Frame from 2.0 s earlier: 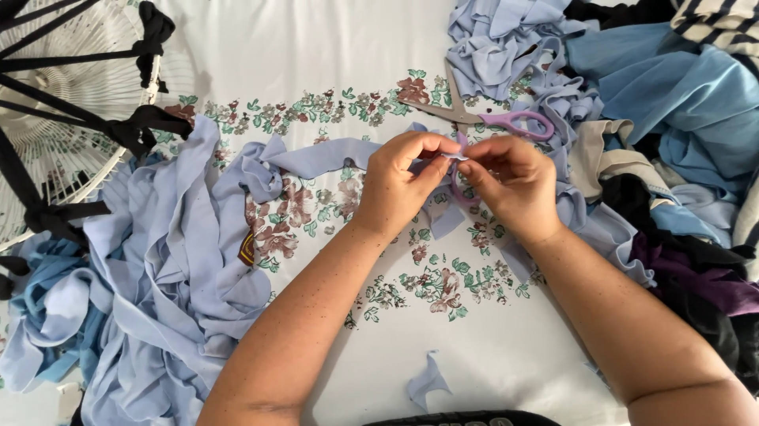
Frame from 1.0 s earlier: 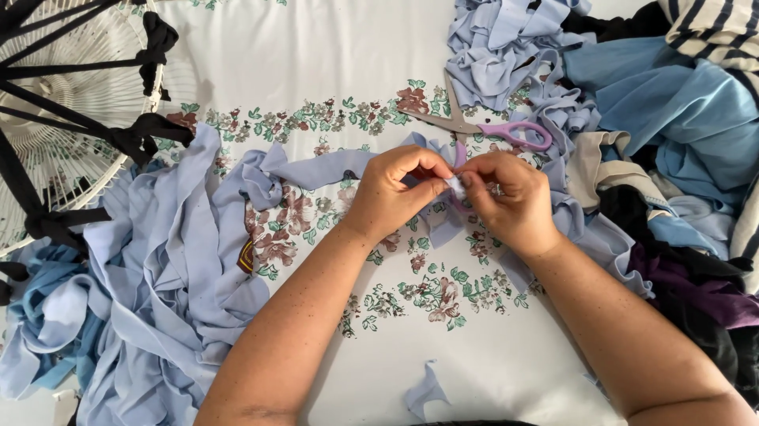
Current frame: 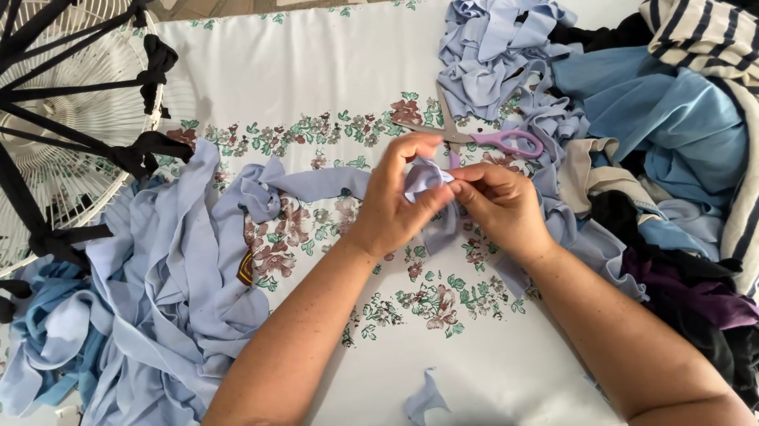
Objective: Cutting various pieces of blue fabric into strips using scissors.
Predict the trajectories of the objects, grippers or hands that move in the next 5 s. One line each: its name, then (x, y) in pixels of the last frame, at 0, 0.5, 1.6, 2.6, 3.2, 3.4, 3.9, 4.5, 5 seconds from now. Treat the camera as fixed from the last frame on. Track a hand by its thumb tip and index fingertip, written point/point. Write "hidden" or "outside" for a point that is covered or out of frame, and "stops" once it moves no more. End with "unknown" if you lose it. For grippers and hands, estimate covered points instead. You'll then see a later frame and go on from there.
knotted light blue fabric strip: (427, 178) (385, 132) (449, 155) (396, 220) (394, 216) (410, 214) (425, 173) (455, 171) (386, 196)
left hand: (453, 181)/(431, 154) (324, 118)/(322, 113) (431, 166)/(445, 147) (406, 162)/(406, 152) (398, 140)/(391, 133) (419, 150)/(416, 141) (408, 149)/(417, 174) (454, 173)/(448, 177) (490, 204)/(490, 186)
right hand: (457, 187)/(451, 178) (552, 119)/(565, 120) (529, 138)/(519, 144) (434, 359)/(468, 337) (438, 200)/(437, 197) (404, 238)/(417, 225) (453, 192)/(452, 214) (453, 194)/(452, 180) (433, 206)/(461, 171)

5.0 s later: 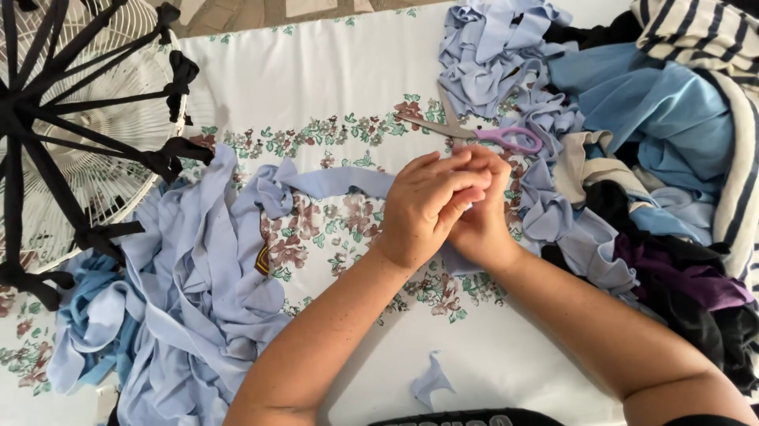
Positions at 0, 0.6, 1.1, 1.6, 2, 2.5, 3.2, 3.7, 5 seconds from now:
knotted light blue fabric strip: (385, 186) (272, 306) hidden hidden hidden hidden hidden hidden hidden
light blue fabric strip with pointed end: hidden hidden (573, 224) (509, 182) (440, 168) (403, 167) (392, 153) (415, 165) (423, 140)
left hand: (482, 189)/(481, 172) (236, 75)/(205, 44) (362, 90)/(366, 84) (422, 174)/(428, 162) (441, 201)/(437, 157) (389, 166)/(393, 138) (382, 147)/(386, 128) (420, 173)/(421, 165) (345, 131)/(337, 142)
right hand: (432, 195)/(456, 161) (385, 255)/(371, 235) (442, 254)/(451, 243) (512, 188)/(519, 177) (464, 156)/(458, 153) (535, 115)/(522, 120) (465, 227)/(456, 224) (442, 177)/(436, 164) (493, 134)/(481, 143)

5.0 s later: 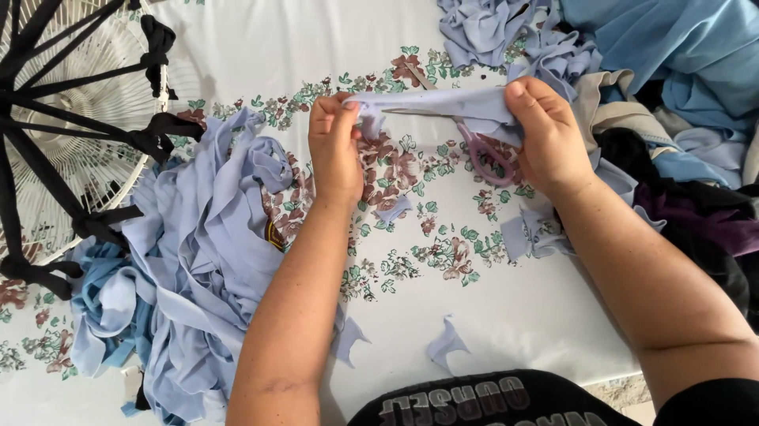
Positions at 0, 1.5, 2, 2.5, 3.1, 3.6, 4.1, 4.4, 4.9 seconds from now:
light blue fabric strip with pointed end: (436, 104) (466, 177) stops
light blue fabric strip with rounded ends: (617, 183) (592, 198) (428, 149) (437, 152) (468, 206) (444, 181) (435, 195) (439, 203) (437, 202)
left hand: (349, 101)/(341, 114) (417, 120)/(397, 104) (438, 163)/(443, 139) (436, 146)/(413, 95) (374, 138)/(394, 184) (435, 142)/(437, 112) (428, 127)/(425, 121) (440, 136)/(439, 126) (429, 131)/(430, 122)
right hand: (511, 93)/(498, 104) (582, 187)/(595, 171) (444, 90)/(451, 76) (486, 64)/(487, 56) (526, 66)/(531, 64) (467, 114)/(463, 113) (452, 124)/(449, 131) (451, 122)/(448, 127) (460, 126)/(449, 119)

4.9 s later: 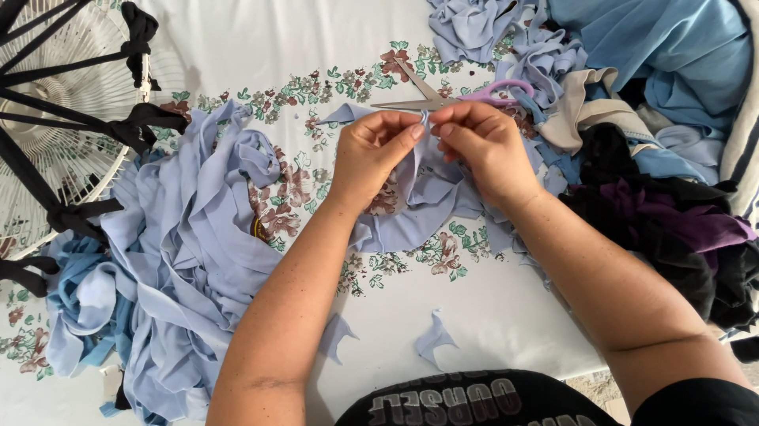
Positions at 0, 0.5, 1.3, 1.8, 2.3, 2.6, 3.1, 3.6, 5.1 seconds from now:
purple-handled scissors: (448, 103) (448, 103) (448, 103) (457, 111) (460, 92) (429, 110) (409, 123) (410, 126) (452, 85)
left hand: (417, 131)/(418, 122) (422, 133)/(427, 132) (408, 125)/(404, 122) (388, 113)/(385, 102) (365, 103)/(361, 85) (357, 98)/(355, 84) (370, 110)/(359, 88) (372, 111)/(365, 96) (429, 157)/(419, 136)
right hand: (448, 126)/(437, 120) (440, 132)/(444, 125) (481, 119)/(488, 112) (478, 147)/(496, 108) (476, 118)/(492, 108) (432, 152)/(457, 117) (421, 172)/(447, 134) (417, 174)/(451, 144) (432, 146)/(443, 139)

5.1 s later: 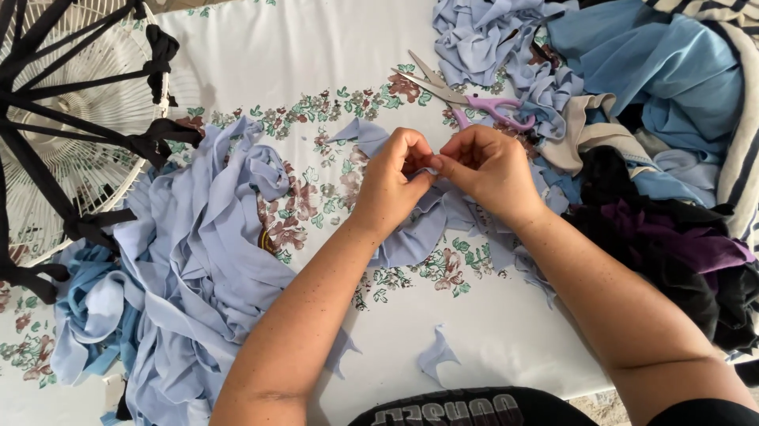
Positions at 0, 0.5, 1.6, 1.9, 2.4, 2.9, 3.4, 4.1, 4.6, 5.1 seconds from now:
purple-handled scissors: (463, 102) (463, 102) (463, 102) (463, 102) (463, 102) (463, 102) (463, 102) (462, 116) (447, 134) (399, 153)
light blue fabric strip with pointed end: (365, 135) (365, 135) (365, 135) (365, 135) (397, 157) (393, 177) (437, 175) (354, 158) (348, 158) (331, 159)
light blue fabric strip with rounded ends: (427, 219) (427, 214) (461, 228) (454, 250) (422, 276) stops
left hand: (434, 174)/(424, 153) (432, 163)/(415, 144) (362, 202)/(404, 170) (356, 127)/(375, 88) (351, 125)/(326, 123) (372, 119)/(364, 105) (449, 173)/(443, 149) (361, 111)/(363, 102) (347, 104)/(354, 102) (325, 96)/(328, 91)
right hand: (437, 162)/(447, 156) (457, 143)/(469, 136) (569, 77)/(563, 79) (503, 104)/(504, 102) (437, 163)/(443, 127) (444, 176)/(417, 148) (470, 128)/(468, 123) (467, 154)/(508, 118) (465, 169)/(487, 155) (430, 185)/(413, 200)

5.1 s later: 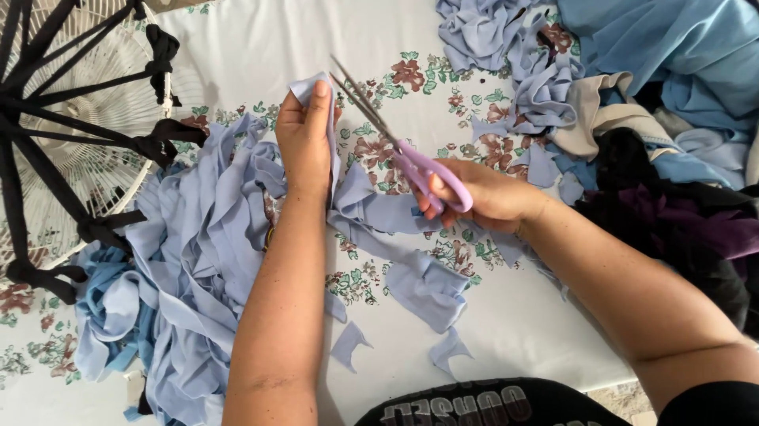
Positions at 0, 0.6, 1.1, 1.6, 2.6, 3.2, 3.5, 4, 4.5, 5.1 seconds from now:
purple-handled scissors: (398, 147) (400, 145) (401, 138) (404, 139) (398, 143) (403, 147) (407, 149) (408, 148) (412, 148) (432, 149)
light blue fabric strip with pointed end: (333, 154) (345, 145) (357, 143) (367, 146) (364, 147) (347, 150) (347, 151) (351, 148) (346, 157) (356, 161)
left hand: (324, 89)/(328, 84) (347, 96)/(323, 65) (363, 100)/(334, 54) (367, 101)/(339, 63) (370, 103)/(344, 64) (347, 93)/(306, 50) (347, 96)/(296, 53) (354, 94)/(308, 59) (344, 90)/(307, 59) (365, 108)/(343, 74)
right hand: (434, 177)/(418, 192) (436, 179)/(421, 196) (436, 172)/(415, 188) (433, 170)/(416, 192) (420, 181)/(418, 196) (424, 187)/(428, 203) (433, 185)/(439, 201) (433, 191)/(436, 200) (435, 188)/(443, 199) (459, 189)/(462, 194)

